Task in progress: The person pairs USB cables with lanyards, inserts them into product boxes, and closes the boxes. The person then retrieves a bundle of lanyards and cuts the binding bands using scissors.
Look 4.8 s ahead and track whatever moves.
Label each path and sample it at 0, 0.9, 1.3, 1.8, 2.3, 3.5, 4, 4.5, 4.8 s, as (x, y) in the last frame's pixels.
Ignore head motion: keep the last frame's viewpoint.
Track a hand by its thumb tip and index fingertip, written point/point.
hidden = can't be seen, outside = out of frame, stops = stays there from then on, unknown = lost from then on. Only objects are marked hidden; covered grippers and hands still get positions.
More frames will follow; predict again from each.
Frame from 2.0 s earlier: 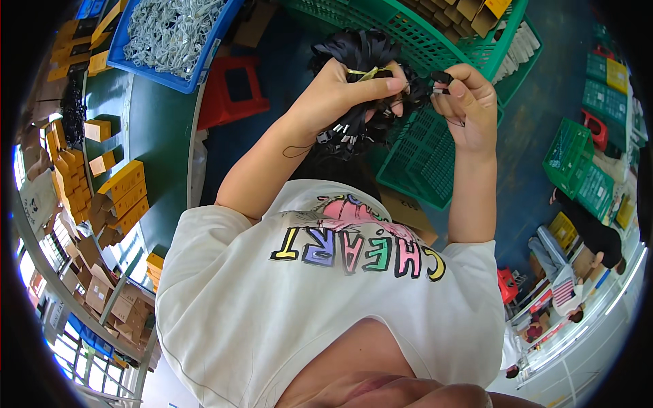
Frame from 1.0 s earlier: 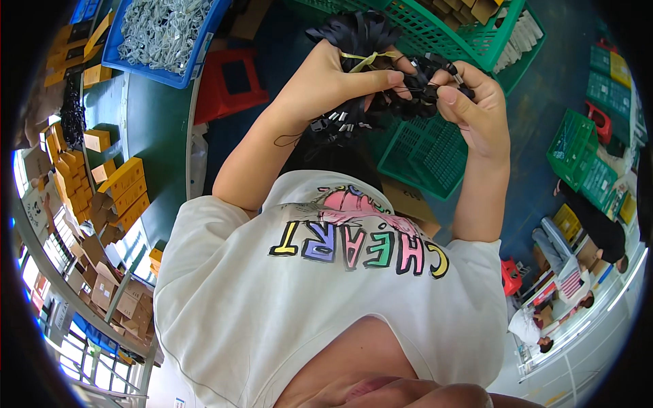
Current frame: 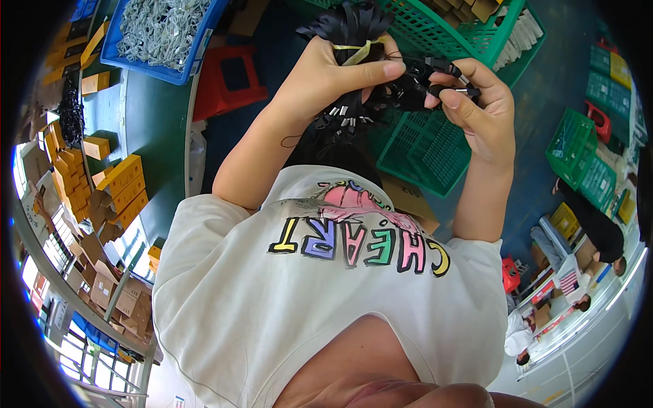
black lanyard bundle with yellow band: (349, 63) (369, 71) (364, 70) (301, 52) (239, 75) (358, 108) (362, 122) (368, 122) (352, 127)
black lanyard bundle: (416, 86) (435, 108) (436, 106) (426, 125) (407, 103) (413, 134) (420, 128) (417, 143) (410, 142)
yellow binding band: (357, 51) (376, 62) (369, 53) (266, 14) (201, 53) (376, 111) (377, 122) (372, 99) (354, 92)
left hand: (403, 66)/(396, 63) (418, 73)/(414, 75) (410, 66)/(414, 63) (285, 3)/outside (217, 38)/(234, 15) (412, 133)/(409, 120) (412, 140)/(410, 129) (413, 116)/(415, 107) (385, 101)/(401, 101)
right hand: (446, 97)/(440, 65) (482, 94)/(468, 80) (498, 89)/(475, 75) (452, 98)/(442, 93) (426, 87)/(420, 82) (487, 94)/(461, 82) (502, 100)/(483, 86) (469, 138)/(450, 122) (472, 133)/(453, 119)

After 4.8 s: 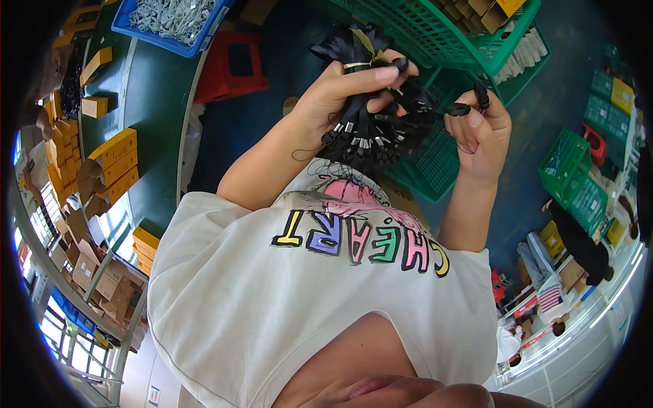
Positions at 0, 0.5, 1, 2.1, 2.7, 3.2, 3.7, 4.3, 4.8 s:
black lanyard bundle with yellow band: (359, 92) (351, 78) (344, 71) (221, 114) (267, 97) (258, 118) (137, 185) (88, 237) (78, 202)
black lanyard bundle with red band: hidden hidden hidden (270, 61) (318, 47) (232, 46) hidden hidden hidden
black lanyard bundle: (413, 117) (405, 128) (413, 116) (383, 51) (374, 56) hidden hidden hidden hidden
yellow binding band: (365, 59) (354, 52) (329, 40) hidden hidden hidden hidden hidden hidden
left hand: (395, 68)/(408, 73) (387, 59)/(398, 57) (357, 39)/(365, 39) (208, 142)/(226, 143) (263, 120)/(268, 131) (256, 159)/(260, 156) (158, 208)/(143, 191) (116, 229)/(89, 229) (105, 214)/(111, 198)
right hand: (474, 112)/(456, 98) (435, 130)/(426, 119) (450, 126)/(442, 114) (403, 36)/(402, 35) (391, 47)/(390, 41) (277, 100)/(249, 64) (142, 168)/(124, 171) (82, 251)/(75, 246) (58, 206)/(57, 201)

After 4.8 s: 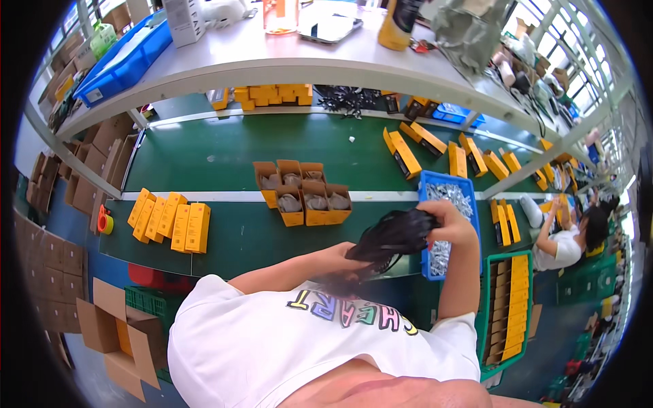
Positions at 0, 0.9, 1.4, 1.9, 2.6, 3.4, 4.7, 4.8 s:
black lanyard bundle with yellow band: (393, 240) (376, 211) (370, 203) (367, 194) (367, 200) (391, 231) (396, 223) (398, 221)
scissors with red and yellow handles: hidden hidden (291, 4) (301, 8) (361, 93) (449, 292) (419, 269) (418, 267)
yellow binding band: hidden hidden hidden hidden hidden (396, 239) (411, 231) (410, 230)
left hand: (371, 266)/(372, 265) (396, 237)/(377, 247) (384, 224)/(387, 229) (375, 211)/(369, 225) (369, 237)/(377, 231) (403, 216)/(415, 212) (407, 224)/(424, 229) (408, 223)/(424, 231)
right hand: (426, 237)/(413, 221) outside (279, 5)/outside (304, 4)/(289, 4) outside (444, 309)/(427, 293) (431, 289)/(403, 286) (431, 284)/(403, 285)

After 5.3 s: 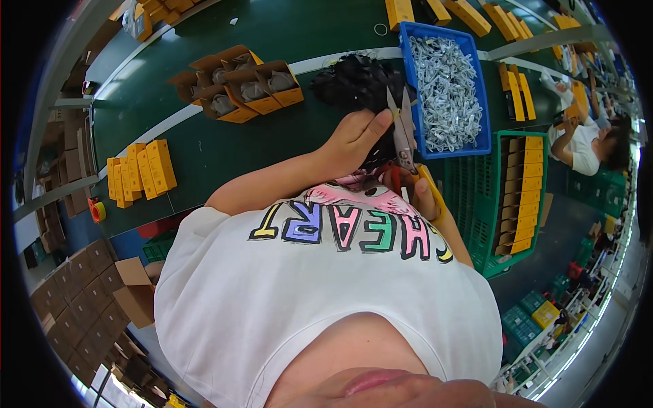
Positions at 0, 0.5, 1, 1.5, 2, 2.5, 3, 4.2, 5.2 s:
black lanyard bundle with yellow band: (365, 94) (354, 87) (389, 99) (394, 76) (384, 97) hidden hidden hidden hidden
black lanyard bundle with red band: hidden hidden (348, 71) (348, 71) (341, 71) (370, 83) (374, 84) (364, 92) (357, 87)
scissors with red and yellow handles: (408, 161) (438, 156) (415, 85) (431, 68) (426, 94) (486, 137) (413, 144) (410, 156) (397, 153)
yellow binding band: (370, 103) (380, 90) (297, 67) (220, 58) (165, 59) stops
left hand: (382, 111)/(396, 126) (372, 90)/(379, 112) (365, 120)/(365, 114) (166, 27)/(153, 18) (353, 75)/(372, 106) (368, 39)/(391, 50) (377, 48)/(412, 66) (360, 63)/(416, 86) (369, 80)/(391, 111)
right hand: (422, 185)/(387, 181) (440, 172)/(420, 167) (406, 89)/(390, 78) (413, 112)/(385, 78) (397, 137)/(380, 98) (453, 122)/(459, 107) (409, 171)/(402, 154) (418, 184)/(389, 161) (404, 170)/(383, 174)

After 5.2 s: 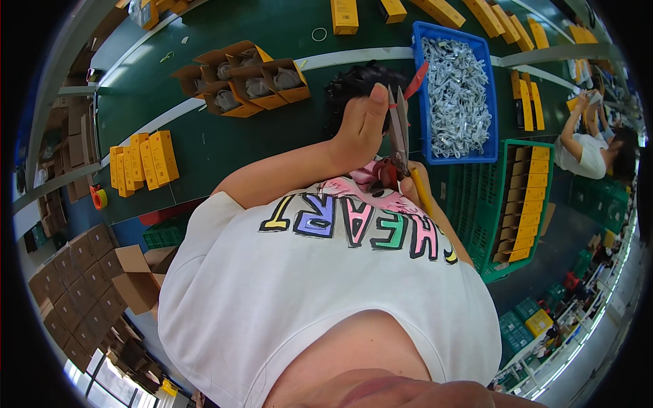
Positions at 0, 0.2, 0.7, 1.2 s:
black lanyard bundle with red band: (365, 94) (370, 93) (381, 108) (388, 96)
scissors with red and yellow handles: (402, 161) (413, 160) (419, 95) (434, 80)
left hand: (379, 91)/(399, 120) (365, 71)/(394, 109) (398, 147)/(383, 142) (372, 125)/(374, 106)
right hand: (408, 183)/(387, 181) (411, 188)/(395, 181) (394, 111)/(382, 103) (396, 97)/(384, 83)

